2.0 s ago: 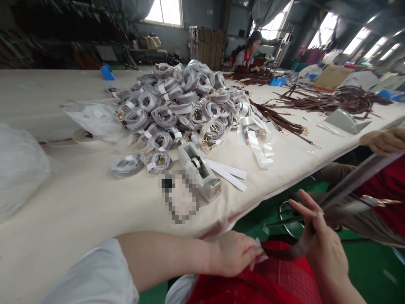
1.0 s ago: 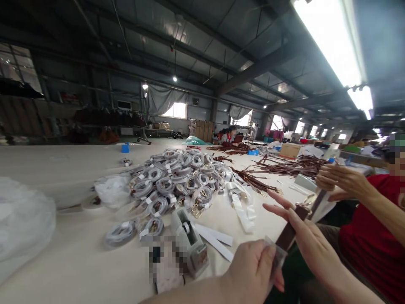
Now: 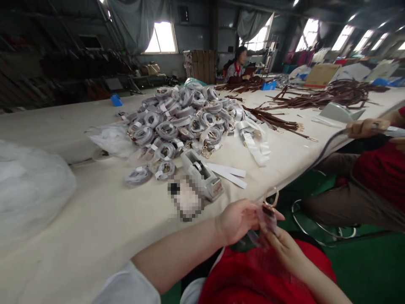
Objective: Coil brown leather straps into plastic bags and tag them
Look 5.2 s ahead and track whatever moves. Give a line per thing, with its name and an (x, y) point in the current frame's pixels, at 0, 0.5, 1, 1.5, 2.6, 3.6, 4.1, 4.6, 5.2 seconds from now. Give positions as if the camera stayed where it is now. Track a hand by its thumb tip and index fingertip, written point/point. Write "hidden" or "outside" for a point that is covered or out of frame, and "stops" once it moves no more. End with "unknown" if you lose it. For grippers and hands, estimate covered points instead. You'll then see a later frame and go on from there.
brown leather strap in clear plastic sleeve: (268, 220) (278, 234) (247, 227) (277, 223) (269, 214) (265, 210) (257, 209) (236, 182) (254, 201)
left hand: (261, 207)/(280, 216) (278, 239)/(278, 256) (249, 188)/(254, 197) (274, 231)/(268, 232) (266, 209)/(263, 224) (267, 218)/(255, 220) (250, 182)/(263, 212) (223, 159)/(238, 164) (258, 215)/(255, 209)
right hand: (261, 229)/(259, 243) (289, 228)/(275, 216) unknown

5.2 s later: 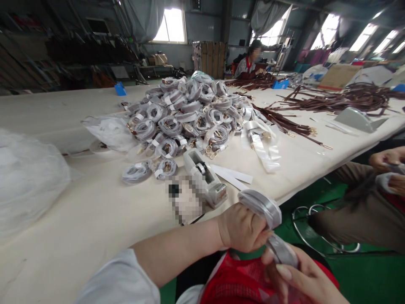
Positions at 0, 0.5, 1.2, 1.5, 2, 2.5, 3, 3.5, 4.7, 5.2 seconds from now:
brown leather strap in clear plastic sleeve: (265, 215) (282, 239) (267, 241) (270, 246) (281, 251) (267, 250) (273, 252) (297, 262) (279, 302) (279, 297)
left hand: (269, 234)/(264, 223) (287, 245)/(268, 255) (262, 209)/(277, 237) (268, 213)/(281, 245) (282, 255)/(274, 238) (287, 246)/(277, 236) (304, 233)/(287, 224) (287, 238)/(286, 245) (275, 278)/(275, 267) (271, 274)/(273, 264)
right hand: (278, 266)/(264, 263) (302, 244)/(292, 235) (275, 244)/(262, 235) (283, 247)/(274, 254) (281, 254)/(270, 246) (286, 261)/(283, 261) (316, 283)/(307, 280) (298, 269)/(283, 255) (284, 296)/(274, 293) (278, 301)/(276, 288)

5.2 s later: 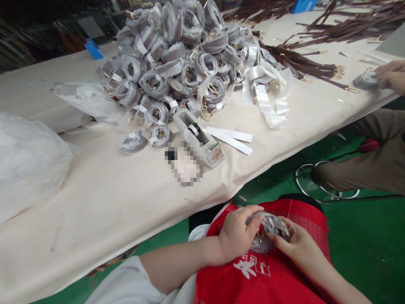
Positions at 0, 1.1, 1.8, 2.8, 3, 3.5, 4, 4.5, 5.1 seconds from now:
brown leather strap in clear plastic sleeve: (267, 231) (266, 234) (267, 231) (266, 239) (266, 240) (266, 207) (257, 199) stops
white paper strip: (233, 143) (233, 143) (233, 143) (233, 143) (233, 143) (233, 143) (233, 143) (222, 138) (240, 117)
left hand: (261, 217)/(264, 210) (267, 218)/(268, 214) (264, 212)/(266, 214) (263, 221)/(271, 214) (264, 221)/(272, 218) (278, 189)/(278, 188) (261, 186)/(262, 191) (265, 207)/(260, 207) (260, 194)/(263, 197)
right hand: (265, 234)/(266, 225) (259, 236)/(255, 236) (265, 235)/(256, 219) (257, 236)/(253, 232) (260, 238)/(254, 231) (260, 199)/(256, 203) unknown

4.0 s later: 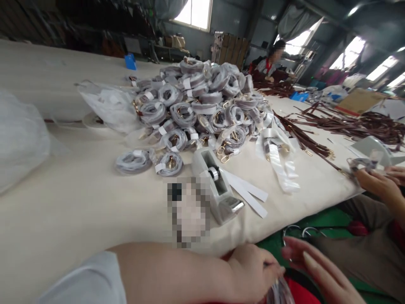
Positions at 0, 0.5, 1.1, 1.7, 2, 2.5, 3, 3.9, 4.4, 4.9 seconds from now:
brown leather strap in clear plastic sleeve: (278, 293) (277, 293) (275, 294) outside outside outside outside outside outside (280, 299)
white paper strip: (248, 198) (236, 187) (261, 173) (307, 291) outside outside outside outside outside (289, 280)
left hand: (286, 275)/(282, 279) (279, 301)/(269, 297) (288, 290)/(284, 291) (279, 274)/(272, 284) (284, 285)/(279, 291) (285, 286)/(276, 298) (290, 298)/outside outside outside (286, 282)/(276, 296)

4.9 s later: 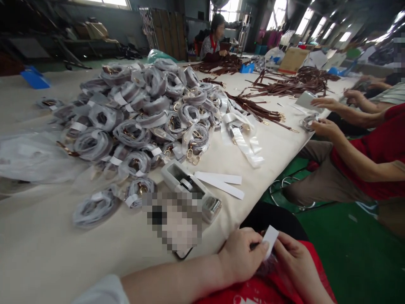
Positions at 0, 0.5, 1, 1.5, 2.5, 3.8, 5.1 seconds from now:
brown leather strap in clear plastic sleeve: (266, 258) (262, 257) (266, 251) (269, 265) (265, 259) (259, 253) (258, 242)
white paper strip: (270, 240) (263, 236) (272, 244) (272, 247) (265, 244) (259, 232) hidden
left hand: (267, 244)/(263, 257) (262, 244)/(261, 244) (281, 267)/(265, 251) (279, 267)/(269, 268) (268, 256)/(270, 252) (259, 226)/(264, 223) (269, 258)/(268, 245)
right hand: (266, 236)/(263, 240) (270, 231)/(262, 236) (271, 244)/(273, 256) (269, 253)/(271, 257) (266, 240)/(271, 246) (269, 248)/(258, 235) (221, 213)/(227, 220)

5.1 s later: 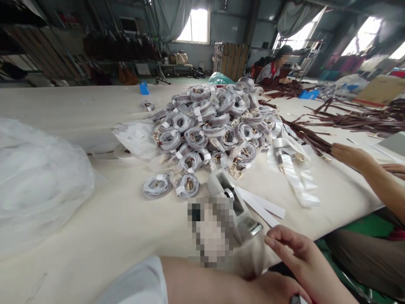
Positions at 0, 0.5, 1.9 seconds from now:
brown leather strap in clear plastic sleeve: (296, 300) (294, 279) outside
white paper strip: hidden (297, 275) outside
left hand: outside (299, 274)/(294, 261) outside
right hand: (265, 238)/(268, 250) (327, 290)/(323, 303) (306, 303)/outside

